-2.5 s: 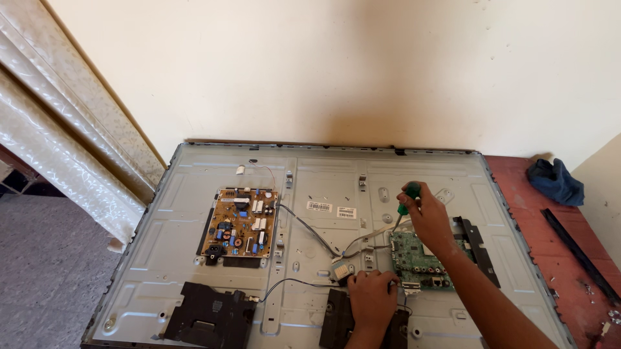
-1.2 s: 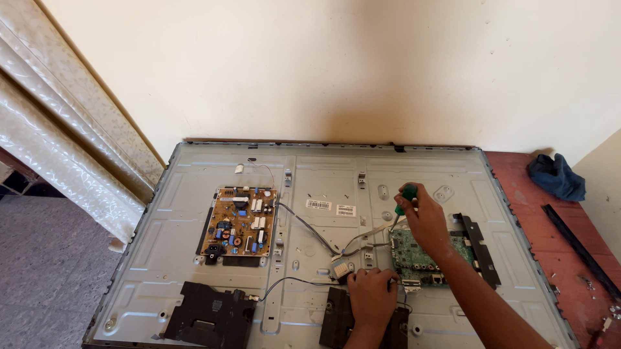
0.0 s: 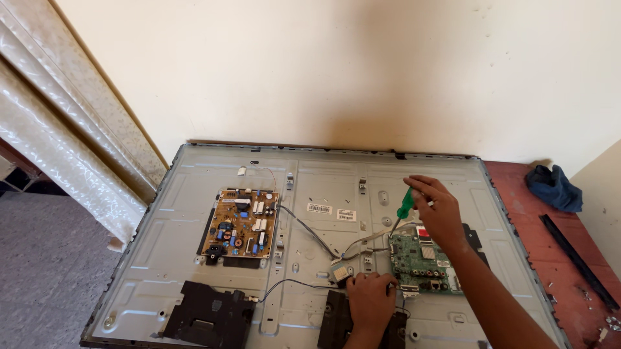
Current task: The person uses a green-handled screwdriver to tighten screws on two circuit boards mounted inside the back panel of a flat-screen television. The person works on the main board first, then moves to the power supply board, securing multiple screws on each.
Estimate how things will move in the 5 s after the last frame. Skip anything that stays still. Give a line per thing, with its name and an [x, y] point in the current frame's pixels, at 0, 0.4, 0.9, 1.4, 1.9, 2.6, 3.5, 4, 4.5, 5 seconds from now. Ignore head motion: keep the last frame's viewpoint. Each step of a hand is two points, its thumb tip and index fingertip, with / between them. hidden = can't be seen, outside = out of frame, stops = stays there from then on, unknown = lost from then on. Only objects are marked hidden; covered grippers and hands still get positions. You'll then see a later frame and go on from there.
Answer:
right hand: [414, 192]/[406, 180] [416, 198]/[407, 181] [406, 200]/[404, 184] [412, 198]/[406, 184] [408, 201]/[402, 193] [414, 199]/[406, 183] [407, 201]/[405, 192] [410, 203]/[407, 192] [409, 204]/[406, 189] [412, 204]/[405, 188]

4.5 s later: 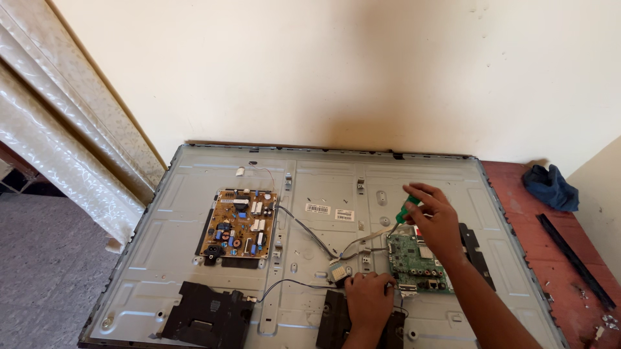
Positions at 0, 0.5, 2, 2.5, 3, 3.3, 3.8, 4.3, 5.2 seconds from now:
green-handled screwdriver: [404, 213] [402, 214] [405, 208] [409, 214] [414, 204] [488, 208] outside outside [499, 235]
right hand: [408, 204]/[405, 189] [410, 204]/[404, 188] [403, 208]/[401, 188] [408, 211]/[403, 190] [401, 207]/[413, 184] [479, 213]/[487, 195] [617, 315]/outside [609, 306]/[607, 310] [478, 235]/[480, 235]

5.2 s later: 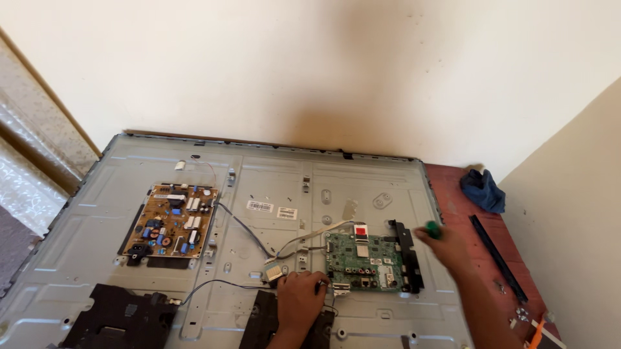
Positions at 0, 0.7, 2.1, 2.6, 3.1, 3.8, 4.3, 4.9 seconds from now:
green-handled screwdriver: [436, 234] [406, 233] [417, 216] [408, 216] [408, 218] [407, 221] [404, 220] [401, 218]
right hand: [418, 234]/[421, 234] [389, 237]/[398, 232] [413, 203]/[420, 203] [401, 204]/[407, 203] [405, 207]/[408, 201] [420, 210]/[418, 190] [417, 208]/[417, 191] [407, 207]/[408, 190]

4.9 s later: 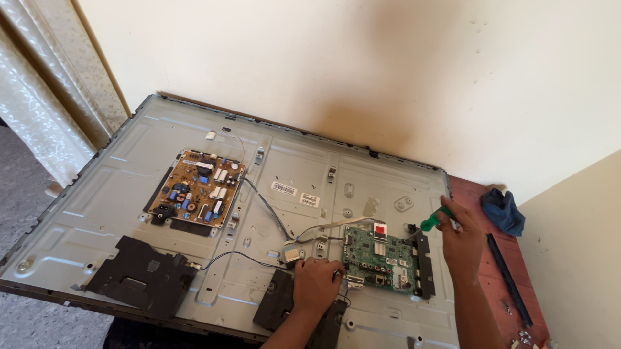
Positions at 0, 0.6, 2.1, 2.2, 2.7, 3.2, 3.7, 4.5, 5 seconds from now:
green-handled screwdriver: [430, 223] [432, 224] [434, 223] [434, 224] [438, 226] [443, 227] [441, 230] [439, 227] [509, 243]
right hand: [438, 213]/[443, 198] [442, 211]/[447, 197] [453, 211]/[457, 193] [449, 212]/[451, 197] [449, 214]/[449, 202] [457, 216]/[458, 203] [451, 222]/[456, 208] [445, 217]/[456, 210] [498, 238]/[503, 233]

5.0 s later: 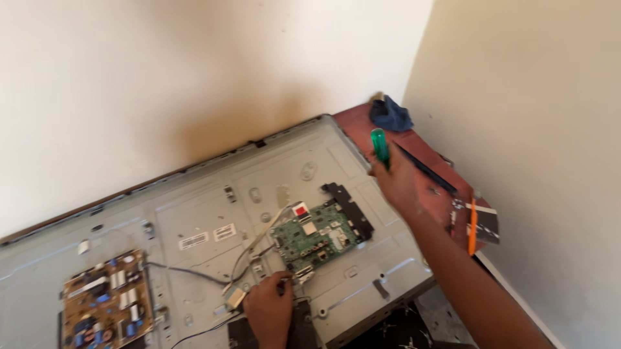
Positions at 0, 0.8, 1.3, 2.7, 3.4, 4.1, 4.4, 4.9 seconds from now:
green-handled screwdriver: [382, 159] [457, 199] [455, 197] [339, 184] [341, 183] [327, 163] [325, 172] [322, 175]
right hand: [373, 162]/[374, 154] [437, 195]/[451, 194] [438, 192]/[447, 189] [327, 185]/[320, 186] [327, 184]/[322, 181] [320, 158]/[324, 155] [319, 169]/[324, 166] [315, 172]/[320, 169]

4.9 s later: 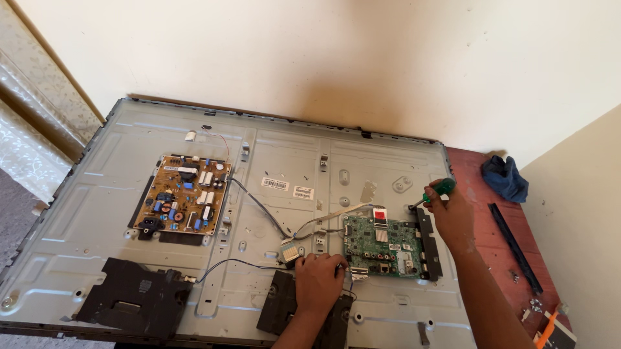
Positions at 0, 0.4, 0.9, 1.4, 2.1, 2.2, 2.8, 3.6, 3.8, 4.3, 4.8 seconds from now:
right hand: [427, 189]/[431, 189] [428, 187]/[432, 187] [437, 189]/[457, 165] [450, 176]/[454, 166] [451, 175]/[454, 160] [444, 176]/[448, 165] [444, 174]/[450, 162] [446, 174]/[453, 168] [458, 176]/[456, 166] [447, 177]/[453, 170] [456, 175]/[455, 166]

